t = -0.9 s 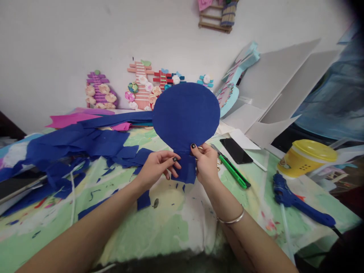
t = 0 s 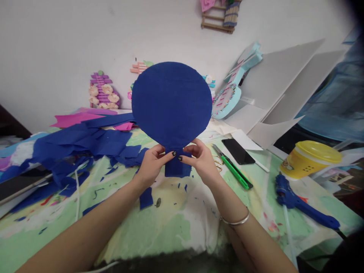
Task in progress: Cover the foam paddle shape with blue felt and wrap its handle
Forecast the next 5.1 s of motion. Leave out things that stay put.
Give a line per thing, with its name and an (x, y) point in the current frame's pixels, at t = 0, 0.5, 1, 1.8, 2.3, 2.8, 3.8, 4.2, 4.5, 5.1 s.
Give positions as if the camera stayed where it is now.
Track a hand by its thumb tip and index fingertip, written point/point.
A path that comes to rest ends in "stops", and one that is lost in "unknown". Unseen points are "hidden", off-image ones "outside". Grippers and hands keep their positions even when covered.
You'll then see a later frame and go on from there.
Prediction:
blue felt-covered foam paddle: (172, 110) (170, 116) (171, 116) (169, 109) (169, 121) (168, 122) (162, 124) (153, 120) (153, 118) (150, 120)
left hand: (176, 153)/(172, 152) (176, 152)/(175, 142) (176, 155)/(174, 145) (169, 143)/(175, 147) (169, 144)/(173, 148) (170, 145)/(173, 146) (175, 157)/(174, 141) (172, 152)/(169, 137) (169, 149)/(168, 139) (170, 149)/(167, 149)
right hand: (179, 157)/(185, 143) (183, 153)/(187, 143) (183, 152)/(186, 148) (181, 151)/(185, 154) (182, 151)/(190, 142) (185, 150)/(192, 141) (185, 151)/(188, 140) (177, 155)/(177, 154) (176, 157)/(179, 155) (180, 152)/(186, 158)

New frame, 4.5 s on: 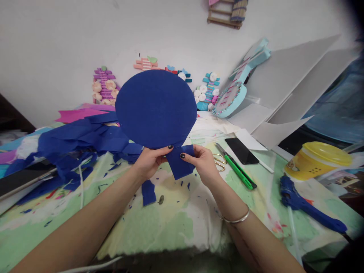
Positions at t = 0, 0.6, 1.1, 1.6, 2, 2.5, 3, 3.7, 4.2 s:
blue felt-covered foam paddle: (158, 114) (155, 117) (155, 116) (148, 114) (144, 122) (144, 120) (148, 120) (157, 119) (159, 117)
left hand: (173, 146)/(172, 137) (174, 147)/(171, 146) (172, 147)/(173, 147) (173, 144)/(173, 142) (169, 143)/(168, 143) (170, 145)/(168, 144) (171, 145)/(169, 144) (173, 146)/(175, 144) (172, 146)/(175, 144)
right hand: (181, 155)/(183, 153) (184, 150)/(190, 156) (186, 149)/(190, 154) (191, 147)/(193, 153) (172, 165)/(168, 165) (175, 165)/(170, 164) (180, 159)/(177, 159) (193, 145)/(192, 153) (192, 144)/(191, 151)

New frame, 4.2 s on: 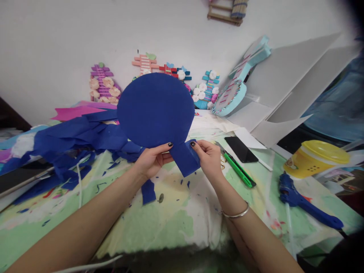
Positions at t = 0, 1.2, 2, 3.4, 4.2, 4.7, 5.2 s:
blue felt-covered foam paddle: (158, 115) (161, 114) (171, 113) (153, 130) (147, 111) (145, 104) (204, 219)
left hand: (172, 144)/(175, 142) (175, 145)/(176, 142) (175, 141)/(184, 146) (161, 140)/(165, 137) (166, 136)/(168, 136) (172, 140)/(166, 130) unknown
right hand: (192, 142)/(191, 149) (184, 148)/(184, 157) (177, 152)/(179, 158) (183, 154)/(181, 156) (181, 153)/(180, 152) (185, 155)/(186, 153) (216, 160)/(210, 151)

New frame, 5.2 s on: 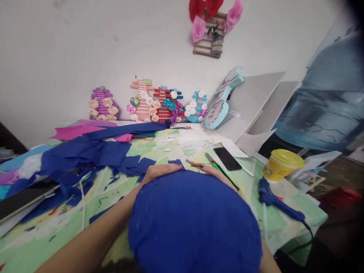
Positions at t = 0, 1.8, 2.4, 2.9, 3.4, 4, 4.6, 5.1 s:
blue felt-covered foam paddle: (193, 220) (147, 211) (146, 207) (144, 211) (144, 213) (146, 218) stops
right hand: (201, 171)/(197, 163) (189, 200)/(184, 195) (186, 200)/(188, 193) (210, 215)/(209, 202) (208, 213)/(201, 218) (209, 217)/(200, 221) (210, 224)/(205, 229) (211, 224)/(205, 230)

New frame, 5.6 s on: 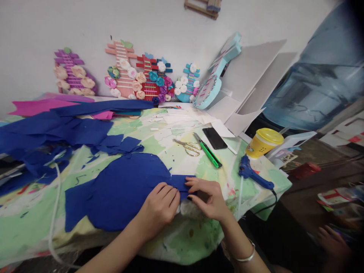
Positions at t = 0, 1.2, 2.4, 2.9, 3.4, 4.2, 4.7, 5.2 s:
blue hot glue gun: (250, 173) (256, 179) (198, 198) (207, 200) (222, 202) (228, 208) (231, 206) (234, 206)
left hand: (177, 196)/(181, 194) (173, 195)/(176, 199) (173, 199)/(175, 203) (174, 198)/(173, 205) (173, 198)/(172, 205) (174, 189)/(175, 191) (174, 179)/(174, 182) (174, 180)/(177, 179)
right hand: (191, 196)/(187, 194) (251, 188)/(251, 180) (200, 208)/(195, 207) (209, 209)/(212, 223) (224, 211)/(224, 224) (232, 221)/(224, 210) (231, 222)/(227, 208) (235, 222)/(230, 208)

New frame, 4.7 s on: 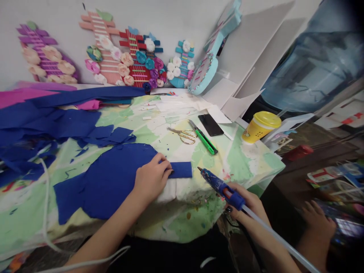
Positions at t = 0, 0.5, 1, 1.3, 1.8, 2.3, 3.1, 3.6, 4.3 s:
blue hot glue gun: (225, 190) (229, 190) (228, 190) (228, 190) (230, 191) (234, 193) (214, 167) (198, 177) (199, 178)
left hand: (169, 168)/(169, 171) (169, 169)/(172, 168) (185, 176)/(186, 171) (185, 173)/(186, 175) (185, 169)/(187, 163) (170, 153)/(170, 144) (172, 175)/(175, 177) (166, 182)/(171, 182) (163, 183)/(170, 182)
right hand: (226, 205)/(222, 192) (229, 205)/(224, 193) (230, 205)/(225, 192) (229, 206)/(225, 192) (231, 206)/(226, 193) (235, 209)/(229, 196) (216, 173)/(206, 179) (201, 183)/(201, 196) (202, 184)/(205, 199)

